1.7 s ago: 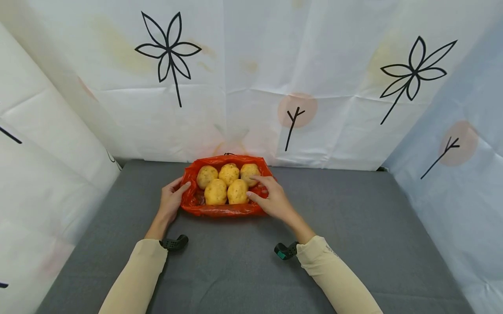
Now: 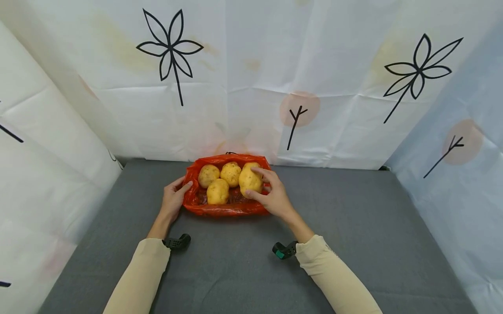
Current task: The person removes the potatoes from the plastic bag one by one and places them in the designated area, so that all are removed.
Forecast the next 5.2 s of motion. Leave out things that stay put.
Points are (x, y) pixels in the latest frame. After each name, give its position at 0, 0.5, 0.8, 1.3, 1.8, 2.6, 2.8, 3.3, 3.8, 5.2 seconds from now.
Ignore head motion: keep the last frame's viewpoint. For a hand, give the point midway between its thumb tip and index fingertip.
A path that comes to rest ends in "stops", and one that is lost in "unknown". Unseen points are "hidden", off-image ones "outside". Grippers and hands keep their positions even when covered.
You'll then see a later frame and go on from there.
yellow potato: (250, 181) (275, 178) (290, 178) stops
right hand: (247, 180) (274, 175) (288, 173) (293, 174) (288, 172) (290, 173) (289, 173) (287, 174) (287, 174) (272, 176)

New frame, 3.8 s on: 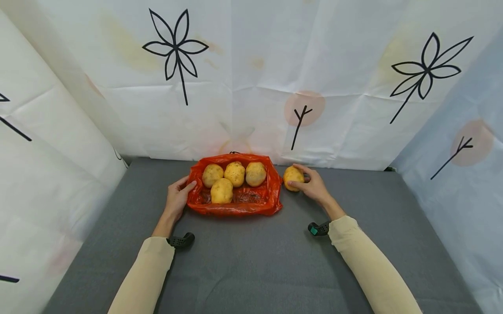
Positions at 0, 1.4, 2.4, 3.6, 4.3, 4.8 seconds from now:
yellow potato: (222, 191) (222, 191) (222, 191) (219, 193) (227, 185) (245, 180)
right hand: (290, 174) (276, 175) (232, 186) (215, 191) (223, 183) (244, 178)

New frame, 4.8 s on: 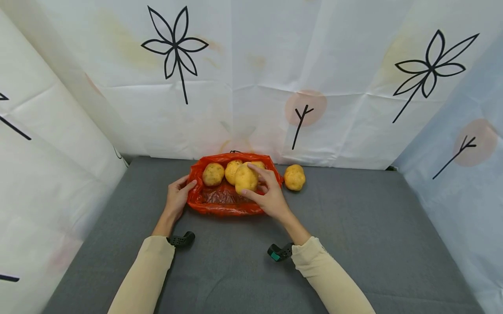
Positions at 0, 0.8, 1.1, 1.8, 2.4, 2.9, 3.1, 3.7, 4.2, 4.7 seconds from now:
yellow potato: (246, 180) (279, 180) (291, 179) (317, 176) stops
right hand: (244, 178) (278, 180) (289, 178) (317, 171) (318, 170) (315, 173) (314, 173) (315, 172) (318, 169) (314, 168)

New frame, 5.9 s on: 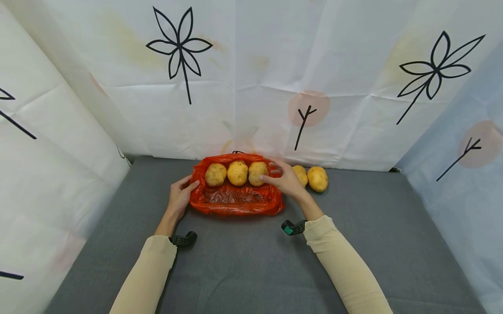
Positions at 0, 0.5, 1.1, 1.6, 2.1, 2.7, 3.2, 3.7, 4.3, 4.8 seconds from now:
brownish yellow potato: (258, 174) (259, 174) (257, 173) (259, 173) (263, 173) (285, 172) (315, 173) (340, 175) (342, 180) (338, 179)
right hand: (260, 167) (256, 171) (251, 168) (252, 171) (258, 171) (283, 171) (316, 173) (341, 174) (343, 177) (338, 175)

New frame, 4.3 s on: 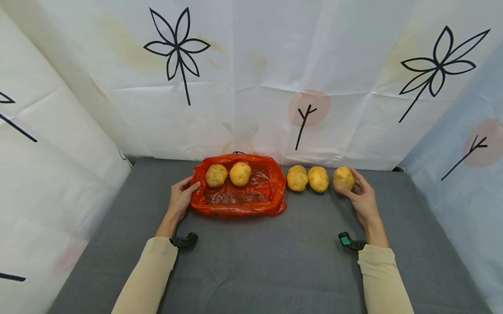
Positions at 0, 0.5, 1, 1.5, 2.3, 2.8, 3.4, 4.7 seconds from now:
right hand: (345, 177) (340, 175) (339, 175) (341, 173) (336, 168) (317, 168) (288, 169) (237, 169)

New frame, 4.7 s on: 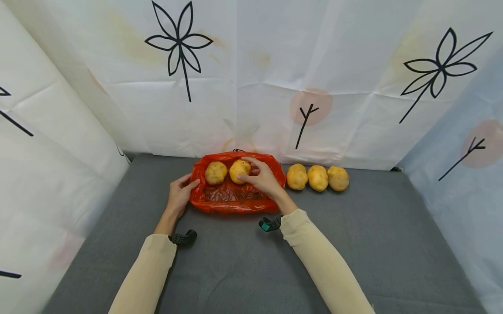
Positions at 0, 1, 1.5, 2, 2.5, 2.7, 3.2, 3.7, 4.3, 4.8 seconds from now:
yellow potato with dark spots: (240, 172) (239, 172) (241, 173) (246, 171) (252, 172) (257, 171) (271, 171) (290, 170) (316, 167) (337, 167)
right hand: (238, 167) (234, 167) (235, 171) (241, 170) (249, 172) (254, 171) (270, 171) (290, 169) (319, 165) (339, 165)

